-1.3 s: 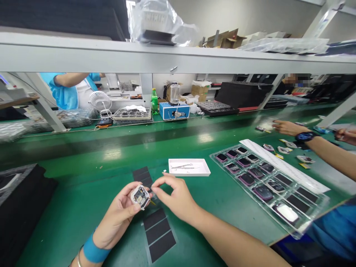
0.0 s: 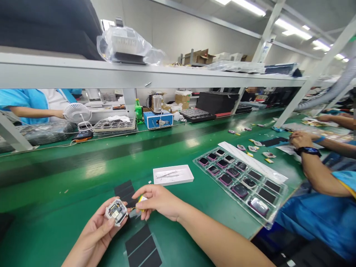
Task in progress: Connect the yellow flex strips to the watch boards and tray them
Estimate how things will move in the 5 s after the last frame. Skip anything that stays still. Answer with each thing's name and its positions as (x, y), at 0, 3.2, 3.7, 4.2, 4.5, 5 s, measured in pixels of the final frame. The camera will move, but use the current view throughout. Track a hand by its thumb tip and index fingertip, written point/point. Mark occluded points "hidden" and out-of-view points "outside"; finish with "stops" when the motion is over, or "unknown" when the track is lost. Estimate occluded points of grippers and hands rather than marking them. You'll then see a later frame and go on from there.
white watch case with yellow flex strip: (117, 212) hidden hidden (125, 219) (122, 223) (121, 225)

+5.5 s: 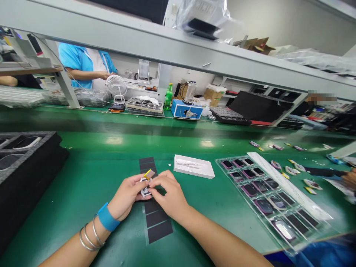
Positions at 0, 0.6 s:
left hand: (154, 181)/(155, 177) (157, 188)/(159, 179)
right hand: (151, 188)/(150, 187) (155, 178)/(154, 178)

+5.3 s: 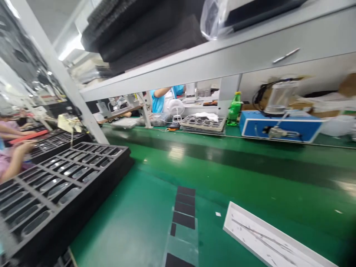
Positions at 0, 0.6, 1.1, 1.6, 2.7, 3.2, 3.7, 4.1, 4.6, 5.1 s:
purple watch case with yellow flex strip: hidden hidden (228, 201) (175, 226) (172, 229) (171, 225) (173, 232) (175, 232) (167, 248) (171, 251)

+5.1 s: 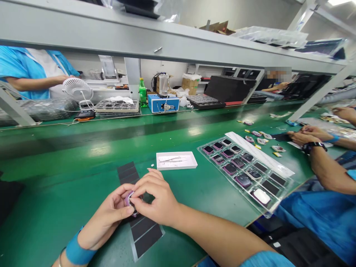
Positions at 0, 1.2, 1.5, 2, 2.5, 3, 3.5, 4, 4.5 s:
purple watch case with yellow flex strip: (131, 202) (131, 201) (132, 200) (129, 201) (127, 200) (111, 187) (115, 188) stops
left hand: (137, 206)/(139, 188) (132, 201)/(137, 186) (136, 198)/(141, 186) (135, 192)/(140, 187) (133, 191)/(139, 186) (113, 182)/(116, 176) (116, 182)/(119, 178) stops
right hand: (133, 196)/(135, 200) (135, 192)/(129, 189) (135, 189)/(129, 186) (131, 188)/(127, 185) (129, 189)/(125, 187) (128, 193)/(126, 194) (128, 197)/(124, 199) stops

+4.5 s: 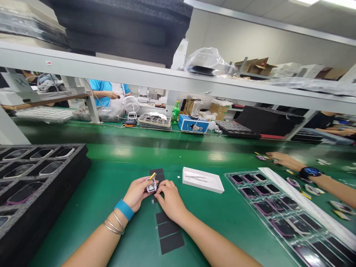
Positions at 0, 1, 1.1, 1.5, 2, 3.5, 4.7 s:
purple watch case with yellow flex strip: (151, 186) (151, 185) (150, 185) (154, 189) (158, 193) (157, 192) (164, 191)
left hand: (154, 181)/(156, 178) (154, 181)/(155, 178) (153, 180)/(155, 177) (157, 183)/(158, 180) (163, 188)/(165, 184) stops
right hand: (157, 195)/(157, 197) (162, 190)/(162, 192) (161, 189)/(161, 192) (162, 191)/(162, 193) (162, 192)/(167, 190) (162, 190)/(164, 184) (171, 191)/(162, 195)

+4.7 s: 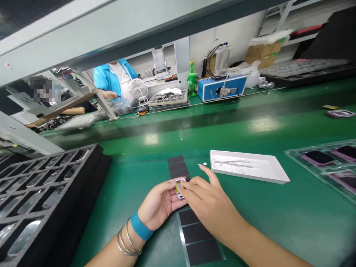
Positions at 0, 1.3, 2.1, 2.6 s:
purple watch case with yellow flex strip: (181, 188) (181, 188) (144, 189) outside
left hand: (178, 185)/(184, 179) (184, 188)/(188, 181) (139, 194)/(145, 171) outside
right hand: (190, 190)/(180, 194) (183, 193)/(176, 175) (185, 184)/(183, 167) (184, 184)/(183, 173)

